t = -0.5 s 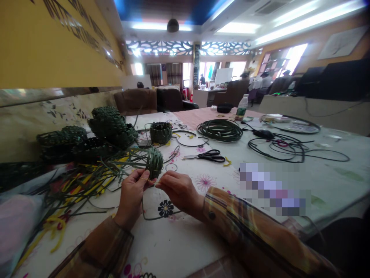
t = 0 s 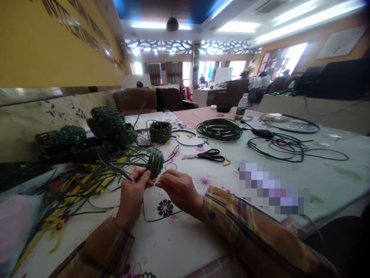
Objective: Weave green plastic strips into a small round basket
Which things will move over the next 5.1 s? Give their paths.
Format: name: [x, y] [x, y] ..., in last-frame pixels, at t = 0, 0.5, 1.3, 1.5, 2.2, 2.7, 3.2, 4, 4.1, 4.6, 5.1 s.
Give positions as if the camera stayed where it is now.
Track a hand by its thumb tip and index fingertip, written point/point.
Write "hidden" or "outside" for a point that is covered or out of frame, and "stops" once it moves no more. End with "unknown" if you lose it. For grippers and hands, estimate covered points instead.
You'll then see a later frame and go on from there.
partly woven green strip basket: [155, 162] [156, 162] [157, 164] [157, 164] [157, 164] [155, 162] [155, 162] [153, 163] [153, 163] [146, 159] [145, 157]
left hand: [154, 171]/[150, 172] [154, 170]/[150, 171] [155, 172]/[152, 174] [155, 173]/[151, 173] [155, 173]/[152, 173] [153, 172]/[150, 172] [152, 172]/[147, 174] [154, 175]/[152, 177] [155, 175]/[152, 177] [151, 173]/[150, 179] [151, 173]/[149, 180]
right hand: [156, 183]/[161, 189] [155, 183]/[163, 191] [151, 189]/[156, 190] [152, 189]/[157, 191] [152, 190]/[156, 194] [152, 189]/[158, 195] [155, 183]/[159, 192] [159, 178]/[165, 186] [160, 178]/[165, 187] [162, 172]/[164, 180] [164, 170]/[163, 177]

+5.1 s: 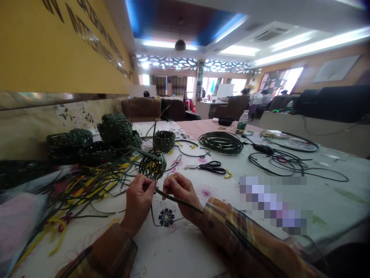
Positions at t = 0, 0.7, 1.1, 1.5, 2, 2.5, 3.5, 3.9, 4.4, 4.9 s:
partly woven green strip basket: [152, 164] [150, 161] [153, 162] [159, 165] [158, 170] [158, 172] [158, 172] [158, 173] [156, 173] [163, 179]
left hand: [156, 180]/[153, 187] [153, 180]/[152, 186] [156, 182]/[155, 187] [159, 184]/[157, 191] [158, 184]/[156, 191] [158, 186]/[154, 191] [158, 185]/[158, 181] [159, 185]/[161, 184] [157, 183]/[160, 185] [162, 194]/[165, 199]
right hand: [170, 178]/[167, 185] [168, 181]/[165, 188] [172, 176]/[171, 182] [171, 176]/[171, 181] [166, 176]/[167, 184] [166, 178]/[167, 185] [166, 180]/[167, 185] [166, 181]/[167, 185] [161, 188]/[156, 189] [166, 182]/[169, 193]

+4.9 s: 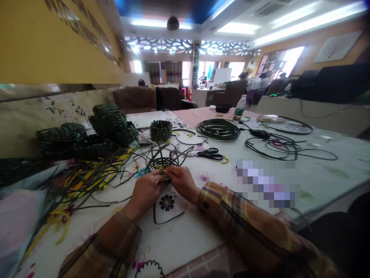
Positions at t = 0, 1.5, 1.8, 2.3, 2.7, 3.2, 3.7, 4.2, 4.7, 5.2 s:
left hand: [161, 182]/[165, 186] [158, 175]/[161, 176] [158, 176]/[161, 177] [158, 176]/[158, 180] [159, 173]/[161, 175] [158, 170]/[159, 173] [161, 172]/[163, 175] [166, 177]/[168, 179] [162, 177]/[166, 177] [159, 172]/[162, 173]
right hand: [164, 171]/[167, 180] [169, 176]/[165, 173] [170, 177]/[166, 178] [167, 178]/[166, 182] [168, 178]/[165, 181] [169, 176]/[169, 178] [169, 176]/[170, 176] [171, 173]/[172, 172] [167, 171]/[170, 168] [162, 173]/[160, 171]

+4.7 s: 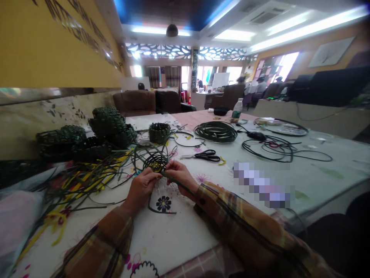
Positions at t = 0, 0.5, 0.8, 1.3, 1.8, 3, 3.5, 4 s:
left hand: [159, 178]/[163, 178] [156, 173]/[159, 174] [157, 174]/[157, 177] [157, 170]/[155, 170] [158, 173]/[155, 171] [156, 170]/[152, 169] [155, 171]/[150, 170] [157, 178]/[155, 180]
right hand: [164, 172]/[167, 169] [159, 174]/[157, 172] [158, 175]/[157, 175] [157, 173]/[160, 177] [163, 166]/[165, 168] [155, 178]/[155, 182] [156, 179]/[155, 180] [163, 175]/[163, 179]

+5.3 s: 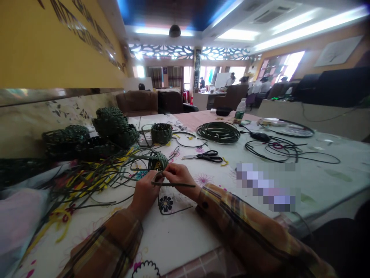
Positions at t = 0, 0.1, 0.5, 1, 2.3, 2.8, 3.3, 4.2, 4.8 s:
partly woven green strip basket: [158, 164] [157, 163] [158, 164] [162, 165] [151, 169] [149, 172] [148, 171] [152, 171] [153, 172]
left hand: [161, 177]/[162, 179] [160, 176]/[161, 177] [159, 173]/[159, 174] [160, 172]/[159, 176] [160, 177]/[162, 181] [165, 183]/[166, 188] [164, 181]/[167, 178] [166, 179]/[161, 178] [166, 185]/[163, 177]
right hand: [163, 173]/[166, 178] [162, 173]/[165, 179] [159, 177]/[163, 185] [151, 188]/[160, 193] [165, 174]/[168, 179] [166, 177]/[170, 184] [164, 178]/[167, 181] [165, 180]/[167, 181] [167, 182]/[170, 182]

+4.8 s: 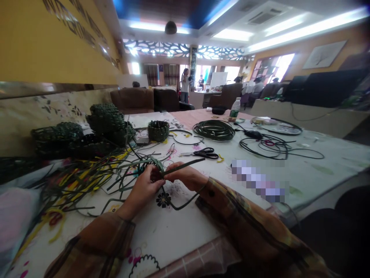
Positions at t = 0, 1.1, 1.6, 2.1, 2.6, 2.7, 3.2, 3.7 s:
partly woven green strip basket: [151, 168] [149, 167] [153, 167] [155, 166] [155, 165] [155, 165] [156, 164] [166, 161]
left hand: [165, 181]/[161, 173] [157, 177]/[159, 173] [160, 180]/[163, 176] [161, 181]/[166, 176] [161, 179]/[167, 176] [161, 178]/[167, 175] [162, 177]/[167, 172] [170, 177]/[169, 185]
right hand: [165, 179]/[168, 178] [164, 170]/[167, 177] [164, 178]/[165, 186] [168, 181]/[167, 184] [167, 179]/[168, 180] [167, 178]/[169, 180] [168, 176]/[171, 177] [177, 163]/[180, 166]

